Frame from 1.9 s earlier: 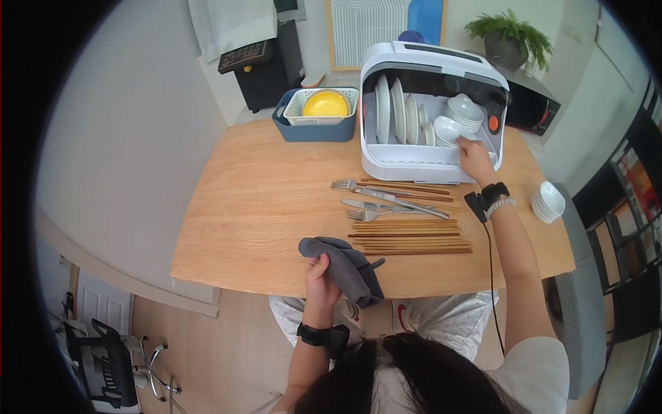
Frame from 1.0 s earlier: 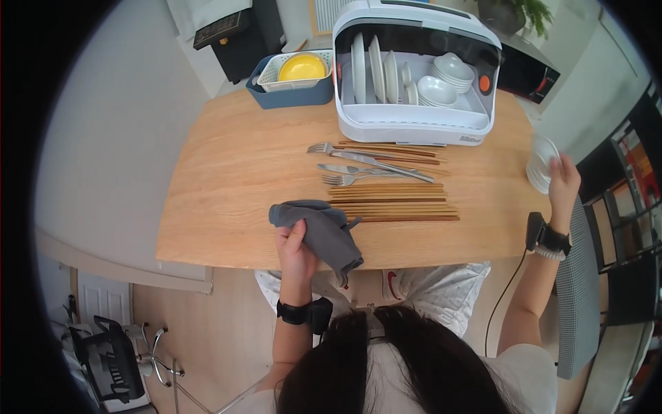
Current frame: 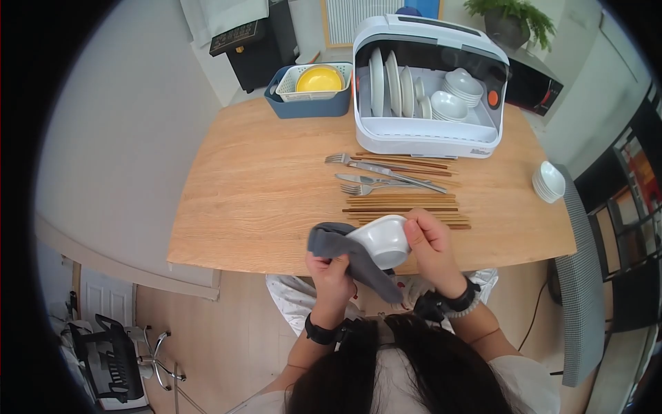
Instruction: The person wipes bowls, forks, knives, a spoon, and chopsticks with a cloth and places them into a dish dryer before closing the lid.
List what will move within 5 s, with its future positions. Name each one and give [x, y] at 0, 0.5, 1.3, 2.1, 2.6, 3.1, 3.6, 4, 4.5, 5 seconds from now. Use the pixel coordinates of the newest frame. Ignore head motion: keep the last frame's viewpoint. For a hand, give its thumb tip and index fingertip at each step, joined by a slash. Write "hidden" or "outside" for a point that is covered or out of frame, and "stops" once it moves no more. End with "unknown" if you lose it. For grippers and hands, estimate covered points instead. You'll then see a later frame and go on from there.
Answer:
gray cloth: [352, 257] [341, 255] [366, 269] [375, 274] [384, 281] [332, 244] [334, 245] [333, 246] [335, 247] [411, 314]
small white bowl: [381, 241] [368, 232] [394, 244] [402, 255] [410, 266] [461, 88] [449, 102] stops
small white bowl: [551, 179] [551, 179] [551, 179] [551, 179] [551, 179] [551, 179] [551, 179] [544, 173] [557, 177] [445, 313]
left hand: [335, 244]/[333, 235] [332, 242]/[330, 231] [358, 251]/[360, 237] [376, 262]/[375, 248] [388, 273]/[398, 256] [300, 225]/[311, 219] [303, 226]/[312, 219] [300, 226]/[313, 219] [295, 227]/[313, 217] [403, 303]/[401, 276]
right hand: [405, 224]/[402, 237] [405, 227]/[397, 231] [414, 239]/[407, 229] [395, 258]/[392, 247] [409, 264]/[400, 255] [472, 103]/[473, 98] [462, 119]/[459, 112] [544, 151]/[547, 148] [558, 169]/[558, 170] [461, 268]/[450, 275]

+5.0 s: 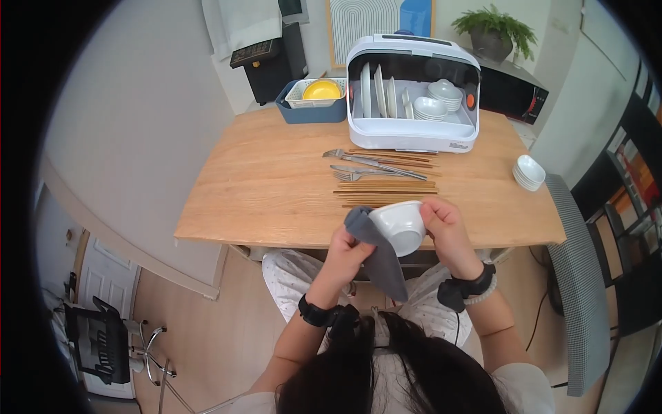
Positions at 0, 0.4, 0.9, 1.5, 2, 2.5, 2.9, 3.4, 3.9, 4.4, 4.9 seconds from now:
gray cloth: [380, 255] [371, 269] [357, 247] [355, 217] [359, 226] [374, 241] [321, 214] [318, 217] [319, 218] [319, 218] [341, 200]
small white bowl: [398, 227] [397, 252] [381, 204] [382, 197] [382, 203] [391, 219] [421, 146] [425, 100] stops
small white bowl: [531, 170] [531, 170] [531, 170] [531, 170] [531, 170] [531, 170] [531, 170] [531, 170] [531, 170] [528, 165] [473, 149]
left hand: [371, 238]/[371, 220] [371, 256]/[375, 237] [362, 240]/[359, 217] [356, 211]/[349, 195] [364, 221]/[361, 207] [374, 240]/[379, 226] [296, 196]/[303, 191] [289, 197]/[300, 194] [291, 197]/[302, 196] [294, 199]/[301, 195] [323, 196]/[325, 186]
right hand: [421, 209]/[413, 216] [399, 240]/[401, 239] [413, 204]/[408, 209] [401, 204]/[401, 199] [394, 210]/[395, 195] [395, 227]/[388, 212] [440, 154]/[440, 144] [442, 110]/[435, 105] [514, 142]/[516, 134] [521, 173]/[525, 172] [490, 148]/[484, 145]

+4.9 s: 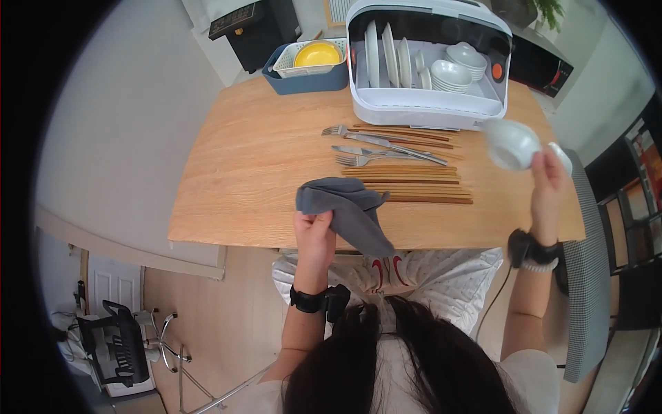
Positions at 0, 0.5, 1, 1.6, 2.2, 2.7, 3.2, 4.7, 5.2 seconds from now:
gray cloth: [348, 210] [374, 277] [349, 257] [365, 262] [377, 286] [380, 298] [379, 285] [381, 294] [387, 280]
small white bowl: [511, 144] [394, 256] [383, 227] [395, 246] [403, 262] [404, 268] [403, 263] [407, 266] [411, 278]
left hand: [325, 208]/[327, 192] [377, 267]/[378, 253] [349, 247]/[344, 217] [371, 260]/[374, 244] [379, 281]/[387, 266] [381, 286]/[379, 255] [377, 279]/[376, 250] [378, 292]/[381, 250] [387, 280]/[389, 253]
right hand: [536, 153]/[529, 146] [399, 235]/[391, 235] [416, 231]/[406, 232] [401, 240]/[401, 232] [402, 272]/[395, 251] [429, 253]/[422, 248] [426, 251]/[420, 249] [432, 258]/[427, 257] [415, 276]/[415, 269]

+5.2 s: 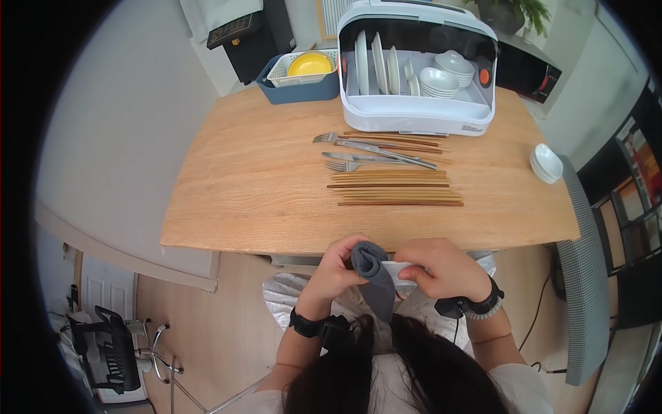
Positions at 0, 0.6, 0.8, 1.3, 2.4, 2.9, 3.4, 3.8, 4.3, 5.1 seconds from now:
gray cloth: [376, 280] [353, 244] [340, 235] [336, 234] [335, 242] [334, 239] [357, 245] [369, 304] [352, 311] [360, 328]
small white bowl: [399, 273] [401, 250] [461, 163] [432, 74] [439, 77] stops
small white bowl: [548, 161] [548, 161] [548, 161] [548, 161] [548, 161] [546, 157] [426, 214] [388, 280] [371, 277] [385, 310]
left hand: [376, 280]/[377, 252] [339, 227]/[336, 215] [306, 210]/[313, 204] [303, 204]/[313, 203] [297, 216]/[308, 210] [296, 219]/[306, 210] [328, 230]/[343, 210] [375, 288]/[376, 272] [344, 294]/[346, 269] [357, 317]/[360, 290]
right hand: [405, 274]/[404, 267] [422, 240]/[422, 240] [489, 161]/[484, 163] [430, 78]/[433, 80] [521, 118]/[525, 110] [547, 166]/[549, 163] [467, 200]/[453, 195] [383, 263]/[374, 256] [401, 267]/[389, 257] [407, 312]/[399, 290]

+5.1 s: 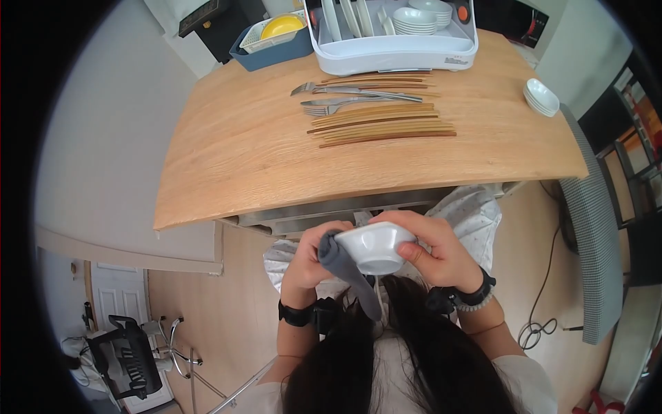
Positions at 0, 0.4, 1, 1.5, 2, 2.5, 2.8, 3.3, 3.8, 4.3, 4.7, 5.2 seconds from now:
gray cloth: [350, 274] [347, 260] [384, 218] [395, 130] [330, 83] [330, 78] [332, 78] [335, 75] [339, 80] [334, 88] [343, 93] [343, 86]
small white bowl: [374, 247] [374, 233] [407, 179] [432, 94] [413, 4] [412, 11] stops
small white bowl: [542, 95] [542, 95] [542, 95] [542, 95] [542, 95] [542, 95] [533, 87] [512, 50] [356, 49] [333, 40] [362, 53] [372, 58]
left hand: [344, 260]/[345, 229] [358, 261]/[358, 232] [381, 209]/[370, 179] [395, 111]/[392, 88] [289, 55]/[304, 49] [289, 52]/[304, 46] [292, 52]/[306, 46] [299, 48]/[317, 45] [319, 45]/[334, 47] [298, 53]/[313, 47] [318, 53]/[335, 51] [328, 51]/[343, 51]
right hand: [399, 245]/[384, 216] [394, 240]/[394, 206] [413, 179]/[413, 152] [428, 113]/[422, 96] [421, 11]/[417, 5] [423, 14]/outside [533, 86]/[537, 85] [516, 49]/[515, 50] [356, 19]/[354, 26] [343, 29]/[341, 33] [356, 30]/[363, 32] [359, 36]/[351, 35]

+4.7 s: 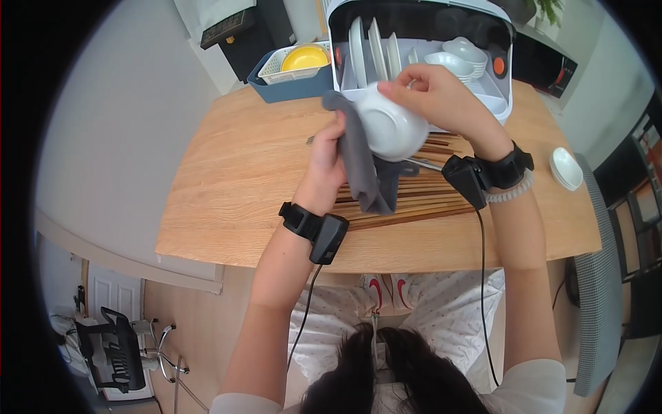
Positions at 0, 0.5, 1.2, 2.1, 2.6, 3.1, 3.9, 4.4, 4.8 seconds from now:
gray cloth: [363, 162] [364, 158] [368, 169] [358, 168] [360, 152] [362, 153] [358, 151] [353, 142] [355, 139]
small white bowl: [391, 122] [402, 134] [409, 146] [400, 151] [457, 27] [445, 57] stops
small white bowl: [567, 168] [567, 168] [567, 168] [567, 168] [567, 168] [567, 168] [567, 168] [562, 167] [562, 146]
left hand: [340, 110]/[359, 109] [351, 114]/[368, 114] [351, 123]/[372, 116] [354, 126]/[371, 120] [323, 109]/[343, 112] [330, 110]/[351, 115] [326, 110]/[346, 113] [310, 108]/[334, 103] [310, 109]/[339, 101]
right hand: [387, 93]/[394, 93] [389, 102]/[381, 96] [381, 97]/[373, 97] [410, 128]/[381, 110] [467, 40]/[464, 31] [447, 69]/[437, 55] [449, 75]/[453, 63] [559, 148]/[561, 145] [575, 145]/[575, 139]

